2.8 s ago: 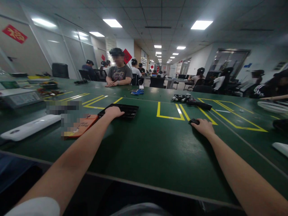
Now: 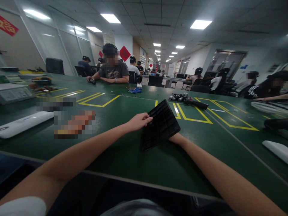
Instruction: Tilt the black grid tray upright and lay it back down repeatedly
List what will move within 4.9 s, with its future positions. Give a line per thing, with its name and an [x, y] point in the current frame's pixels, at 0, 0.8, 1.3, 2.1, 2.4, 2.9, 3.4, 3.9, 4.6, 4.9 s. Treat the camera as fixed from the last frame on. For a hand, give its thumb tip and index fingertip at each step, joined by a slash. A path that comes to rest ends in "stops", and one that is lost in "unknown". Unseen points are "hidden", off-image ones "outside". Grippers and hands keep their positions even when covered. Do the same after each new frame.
black grid tray: [160, 125] [160, 125] [155, 117] [116, 109] [116, 109] [116, 109] [116, 109] [116, 109] [156, 120] [164, 124]
small black plastic stand: hidden hidden hidden [199, 124] [199, 124] [195, 122] [195, 122] [196, 122] [167, 124] hidden
left hand: [153, 120]/[149, 123] [151, 121]/[150, 120] [146, 119]/[143, 115] [141, 118]/[148, 115] [154, 130]/[156, 125] [156, 131]/[154, 129] [137, 114]/[138, 115] [121, 110]/[114, 111] [152, 122]/[151, 120] [154, 127]/[153, 122]
right hand: [156, 129]/[152, 121] [156, 129]/[151, 121] [163, 127]/[160, 120] [164, 123]/[166, 116] [165, 122]/[165, 116] [192, 122]/[194, 120] [191, 122]/[194, 120] [192, 121]/[197, 118] [159, 128]/[158, 121] [159, 129]/[156, 121]

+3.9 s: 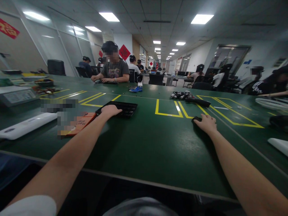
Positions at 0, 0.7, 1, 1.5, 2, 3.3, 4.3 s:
black grid tray: [117, 109] [158, 119] [166, 123] [164, 124] [164, 124] [164, 125] [119, 109]
small black plastic stand: [198, 120] [169, 123] hidden hidden hidden hidden [201, 118]
left hand: [122, 110]/[115, 111] [154, 121]/[153, 119] [156, 126]/[155, 121] [149, 120]/[148, 119] [151, 124]/[151, 125] [153, 121]/[151, 121] [121, 108]/[116, 110]
right hand: [194, 119]/[200, 116] [161, 127]/[160, 120] [161, 128]/[158, 120] [162, 130]/[156, 117] [162, 130]/[156, 119] [162, 130]/[156, 118] [198, 119]/[201, 116]

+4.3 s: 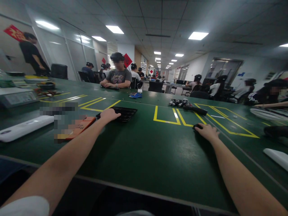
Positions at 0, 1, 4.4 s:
black grid tray: [118, 114] [117, 114] [162, 133]
left hand: [121, 113]/[116, 115] [160, 151]/[164, 150] [150, 127]/[147, 128]
right hand: [196, 127]/[199, 124] [197, 126]/[200, 125] [157, 138]/[152, 127]

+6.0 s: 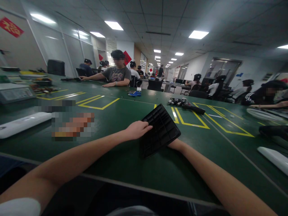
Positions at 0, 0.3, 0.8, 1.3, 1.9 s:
black grid tray: [160, 130] [160, 129] [160, 130] [124, 110] [119, 112]
small black plastic stand: hidden hidden hidden [192, 123] [197, 128]
left hand: [151, 127]/[145, 132] [148, 123]/[146, 124] [151, 135]/[149, 128] [125, 112]/[118, 113] [142, 123]/[148, 122]
right hand: [157, 136]/[151, 126] [156, 136]/[150, 125] [156, 136]/[152, 124] [190, 124]/[191, 119] [165, 127]/[165, 119]

